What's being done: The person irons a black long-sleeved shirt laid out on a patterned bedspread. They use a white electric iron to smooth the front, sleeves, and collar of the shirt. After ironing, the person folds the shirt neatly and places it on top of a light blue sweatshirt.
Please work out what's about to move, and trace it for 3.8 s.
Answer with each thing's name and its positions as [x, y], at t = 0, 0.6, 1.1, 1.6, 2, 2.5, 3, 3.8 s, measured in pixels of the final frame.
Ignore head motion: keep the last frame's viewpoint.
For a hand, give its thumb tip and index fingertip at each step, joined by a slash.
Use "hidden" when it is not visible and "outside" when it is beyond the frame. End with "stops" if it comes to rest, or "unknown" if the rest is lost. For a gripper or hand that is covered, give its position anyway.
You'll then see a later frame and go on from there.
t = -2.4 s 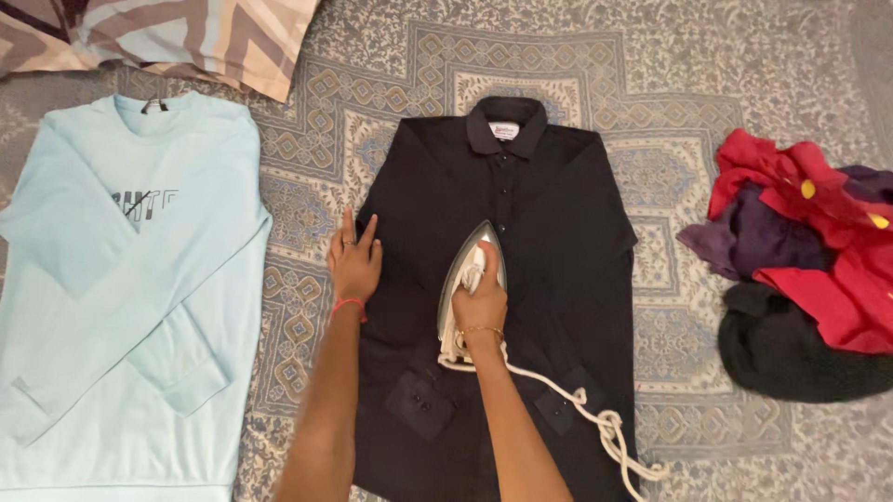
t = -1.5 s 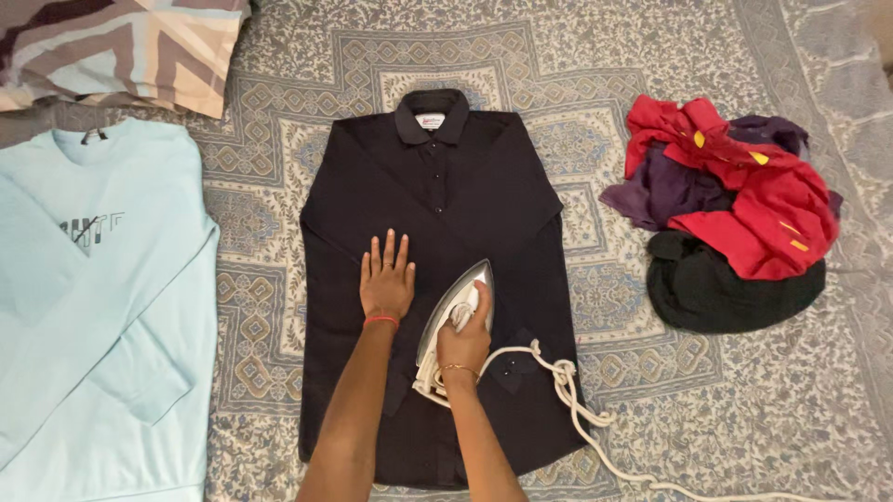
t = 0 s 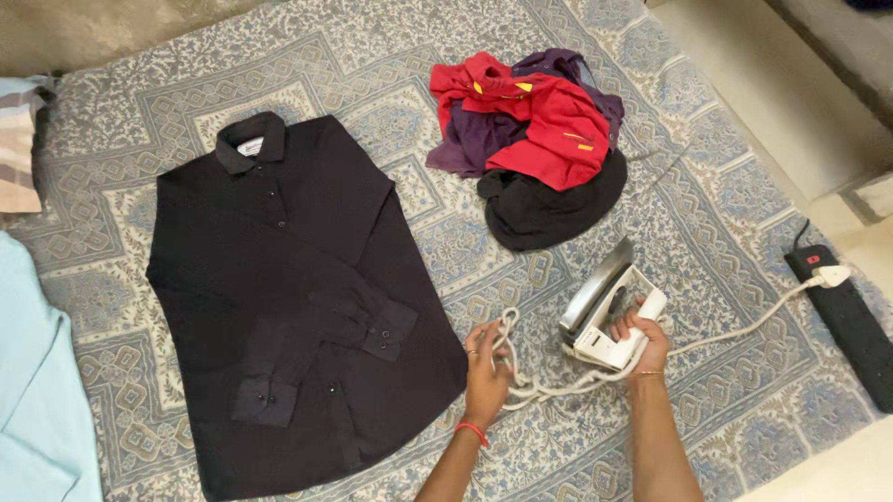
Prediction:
white electric iron: [611, 310] [604, 322] [593, 295] stops
black long-sleeved shirt: [297, 307] [297, 307] [297, 307] [297, 307] [297, 307] [287, 282] [287, 282] [206, 363]
left hand: [501, 368]/[500, 323] [491, 370]/[479, 340] [384, 359]/[381, 336] [235, 304]/[215, 278] [186, 242]/[161, 223] [176, 240]/[167, 210] [216, 235]/[184, 188] [165, 301]/[97, 239]
right hand: [640, 319]/[638, 298] [622, 324]/[642, 325] [482, 303]/[492, 278] [373, 227]/[366, 209] [348, 174]/[344, 152] [340, 170]/[320, 152] [318, 201]/[296, 155] [278, 243]/[212, 184]

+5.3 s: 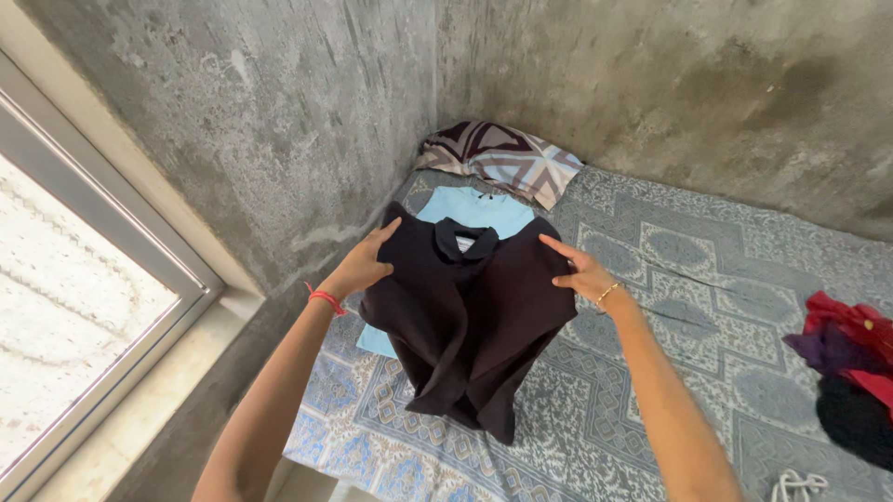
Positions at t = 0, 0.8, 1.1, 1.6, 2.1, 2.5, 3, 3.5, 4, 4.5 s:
black long-sleeved shirt: [467, 321] [460, 268] [466, 260] [467, 277] [460, 298] [457, 300] [463, 299] [461, 297] [466, 303] [459, 289]
left hand: [390, 270]/[399, 217] [404, 203]/[414, 166] [412, 197]/[424, 166] [423, 212]/[419, 184] [417, 284]/[405, 254] [412, 338]/[405, 313] [413, 337]/[408, 329] [408, 318]/[412, 325] [422, 321]/[440, 329] [400, 314]/[398, 318]
right hand: [552, 286]/[539, 235] [542, 229]/[535, 192] [543, 224]/[535, 192] [527, 246]/[547, 217] [503, 313]/[526, 293] [473, 371]/[480, 344] [478, 384]/[471, 358] [476, 358]/[484, 346] [488, 360]/[488, 347] [507, 359]/[508, 354]

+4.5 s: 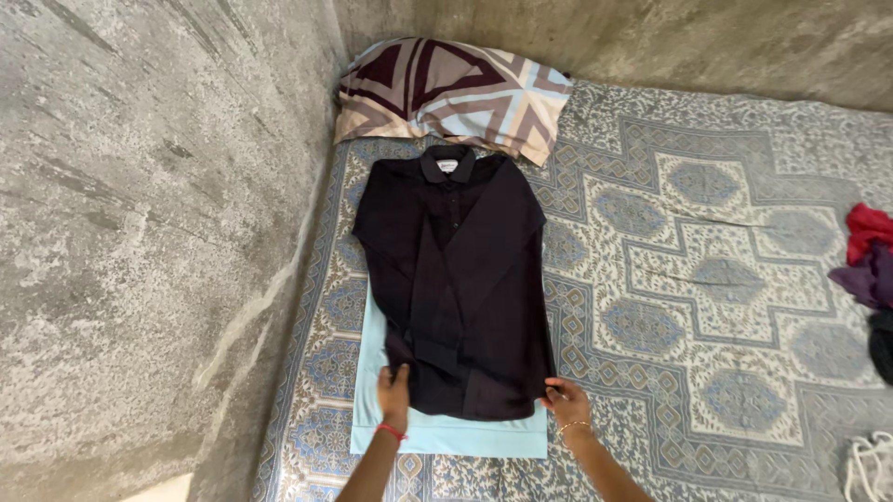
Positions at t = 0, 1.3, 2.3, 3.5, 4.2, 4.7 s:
black long-sleeved shirt: [455, 283] [456, 307] [456, 312] [458, 309] [461, 294] [461, 294]
left hand: [406, 362]/[404, 362] [350, 414]/[328, 404] [418, 386]/[408, 384] [384, 375]/[383, 375] [433, 342]/[430, 313] [449, 294]/[444, 268]
right hand: [546, 383]/[544, 375] [571, 428]/[564, 414] [457, 418]/[465, 381] [545, 344]/[555, 340] [488, 347]/[492, 318] [471, 305]/[475, 280]

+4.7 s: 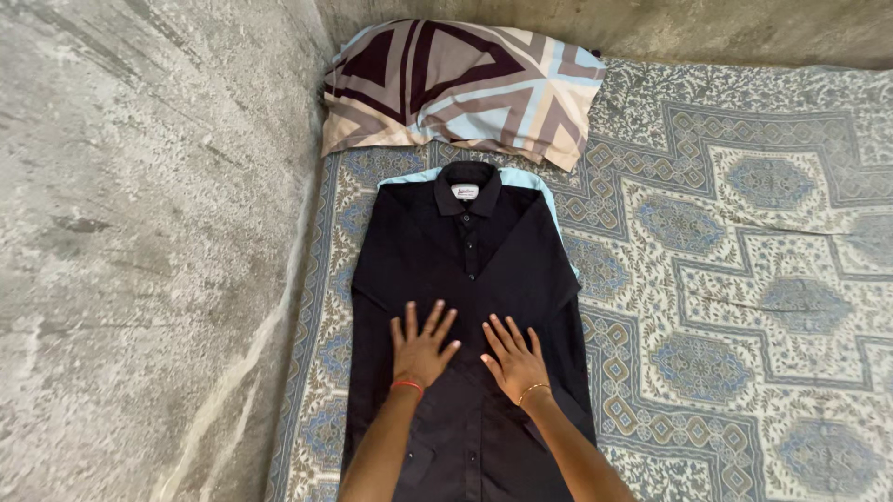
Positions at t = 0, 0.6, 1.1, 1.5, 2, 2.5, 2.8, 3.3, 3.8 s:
left hand: [457, 344]/[451, 310] [436, 289]/[420, 255] [443, 348]/[437, 316] [443, 452]/[438, 414] [502, 434]/[489, 386] [630, 447]/[619, 392] [721, 475]/[714, 421] outside/[870, 449] outside
right hand: [484, 357]/[487, 324] [526, 286]/[547, 257] [507, 332]/[528, 306] [525, 432]/[549, 401] [537, 432]/[564, 395] [638, 439]/[670, 401] [743, 462]/[774, 422] outside outside

